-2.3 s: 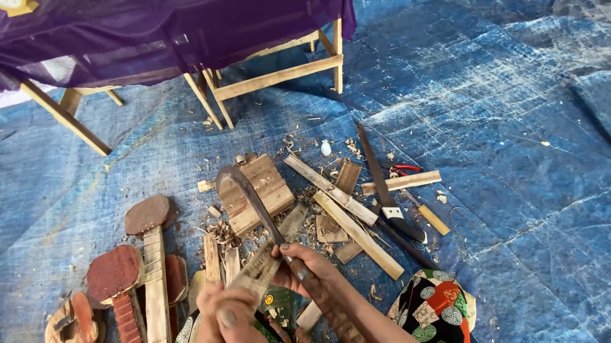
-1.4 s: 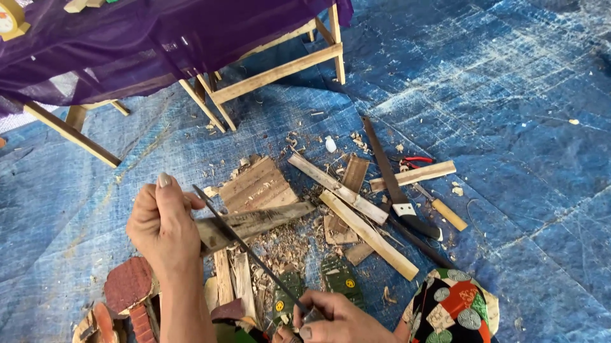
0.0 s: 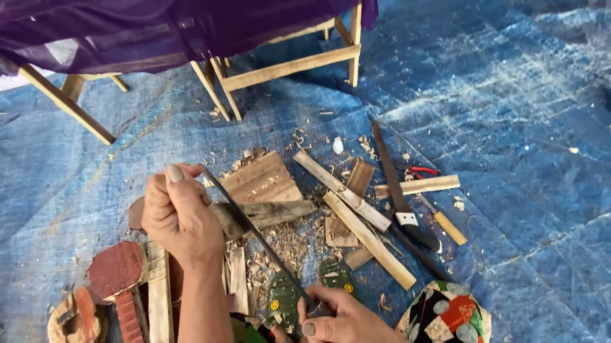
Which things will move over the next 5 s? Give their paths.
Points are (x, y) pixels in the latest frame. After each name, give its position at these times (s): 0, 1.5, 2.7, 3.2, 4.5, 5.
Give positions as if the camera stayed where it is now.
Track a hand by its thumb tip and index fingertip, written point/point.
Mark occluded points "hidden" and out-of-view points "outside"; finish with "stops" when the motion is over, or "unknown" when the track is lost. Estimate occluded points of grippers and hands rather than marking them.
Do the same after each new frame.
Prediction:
long curved machete: (274, 257) (281, 253) (288, 253) (283, 257) (285, 254) (287, 260)
left hand: (172, 172)/(195, 197) (169, 172)/(193, 186) (189, 167)/(208, 193) (176, 167)/(202, 185) (181, 165)/(202, 190) (183, 170)/(200, 198)
right hand: (309, 323)/(301, 315) (317, 331)/(309, 321) (315, 321)/(313, 317) (309, 318)/(308, 314) (312, 319)/(312, 320) (313, 320)/(310, 320)

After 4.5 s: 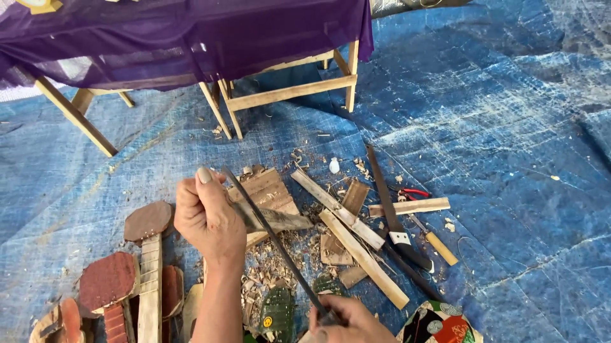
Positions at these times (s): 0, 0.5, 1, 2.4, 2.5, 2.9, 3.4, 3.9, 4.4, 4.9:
long curved machete: (289, 264) (291, 269) (317, 280) (293, 266) (290, 268) stops
tapered weathered wood piece: (256, 219) (252, 224) (257, 231) (249, 225) (257, 220) (252, 225) stops
left hand: (199, 174)/(217, 198) (200, 179)/(215, 206) (204, 182)/(216, 210) (194, 187)/(214, 202) (197, 185)/(215, 203) (200, 186)/(214, 207) (201, 186)/(215, 209) (198, 189)/(209, 212) (200, 187)/(212, 211) (204, 184)/(213, 211)
right hand: (316, 328)/(315, 330) (316, 329)/(312, 330) (326, 311)/(323, 313) (317, 329)/(314, 327) (315, 328)/(308, 323) (321, 333)/(317, 329) (316, 328)/(313, 324) stops

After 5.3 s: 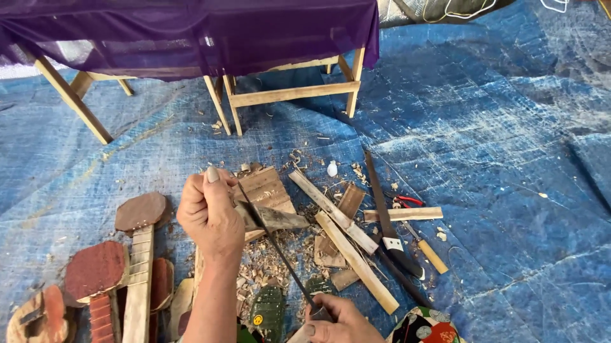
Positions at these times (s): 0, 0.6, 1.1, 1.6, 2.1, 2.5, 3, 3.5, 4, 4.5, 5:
right hand: (310, 321)/(308, 318) (310, 327)/(309, 322) (310, 331)/(308, 325) (319, 336)/(311, 332) (323, 337)/(319, 330) (320, 328)/(318, 327) (317, 328)/(315, 327) (315, 329)/(315, 329) (316, 325)/(314, 325) (312, 328)/(310, 325) (310, 327)/(308, 322)

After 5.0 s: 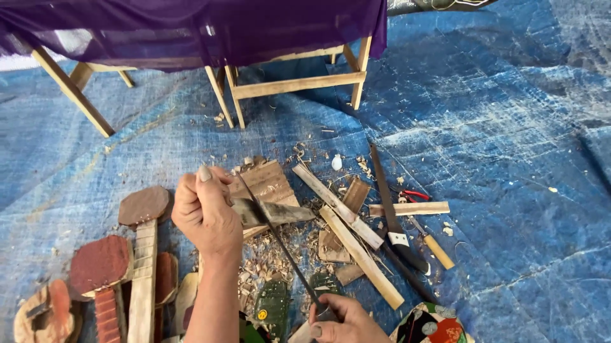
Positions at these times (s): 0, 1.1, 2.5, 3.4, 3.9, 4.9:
long curved machete: (294, 266) (297, 264) (301, 262) (291, 263) (321, 259) (288, 256)
left hand: (205, 172)/(214, 200) (209, 169)/(219, 198) (210, 174)/(221, 201) (207, 174)/(217, 201) (214, 172)/(226, 200) (212, 172)/(227, 195)
right hand: (314, 325)/(312, 319) (317, 323)/(314, 318) (324, 327)/(321, 324) (313, 318)/(310, 316) (327, 297)/(331, 303) (312, 313)/(308, 307)

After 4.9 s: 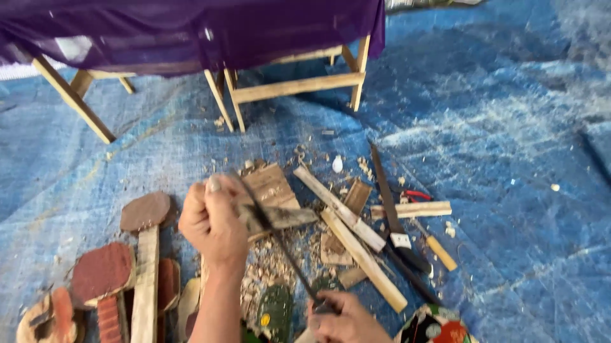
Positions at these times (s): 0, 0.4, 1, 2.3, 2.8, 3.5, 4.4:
long curved machete: (291, 261) (304, 258) (294, 259) (303, 261) (301, 262) (300, 265) (313, 265)
left hand: (216, 180)/(230, 202) (214, 178)/(226, 204) (203, 178)/(216, 203) (215, 178)/(226, 201) stops
right hand: (316, 318)/(311, 312) (323, 326)/(321, 326) (321, 329)/(321, 328) (328, 333)/(324, 330) (323, 335)/(320, 330) (317, 325)/(321, 323) (334, 338)/(331, 338)

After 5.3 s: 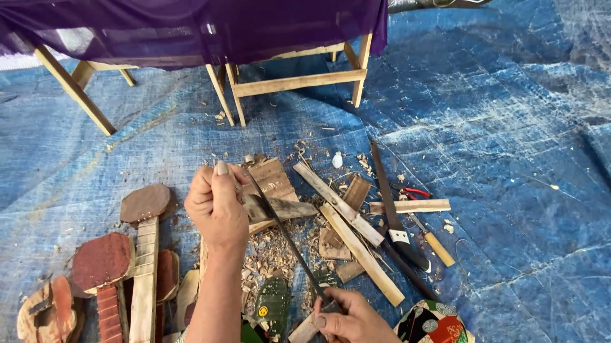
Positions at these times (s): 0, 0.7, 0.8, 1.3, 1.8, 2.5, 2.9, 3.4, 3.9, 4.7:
long curved machete: (301, 260) (309, 265) (303, 261) (309, 257) (311, 259) (308, 261) (305, 266) (320, 250) (326, 257) (325, 259)
tapered weathered wood piece: (265, 209) (262, 205) (266, 204) (259, 205) (261, 204) (266, 201) (267, 208) (296, 192) (326, 201) (333, 218)
left hand: (221, 166)/(226, 194) (216, 164)/(226, 190) (217, 164)/(226, 191) (215, 165)/(223, 191) (220, 164)/(228, 191) (225, 163)/(230, 192) (224, 170)/(228, 199) (241, 143)/(249, 172) (268, 152)/(273, 186) (275, 169)/(283, 198)
right hand: (319, 317)/(318, 315) (330, 329)/(322, 326) (324, 324)/(315, 318) (330, 326)/(328, 324) (334, 328)/(328, 326) (326, 322)/(321, 322) (324, 323)/(322, 321) (342, 300)/(343, 309) (348, 316)/(344, 313) (355, 322)/(349, 315)

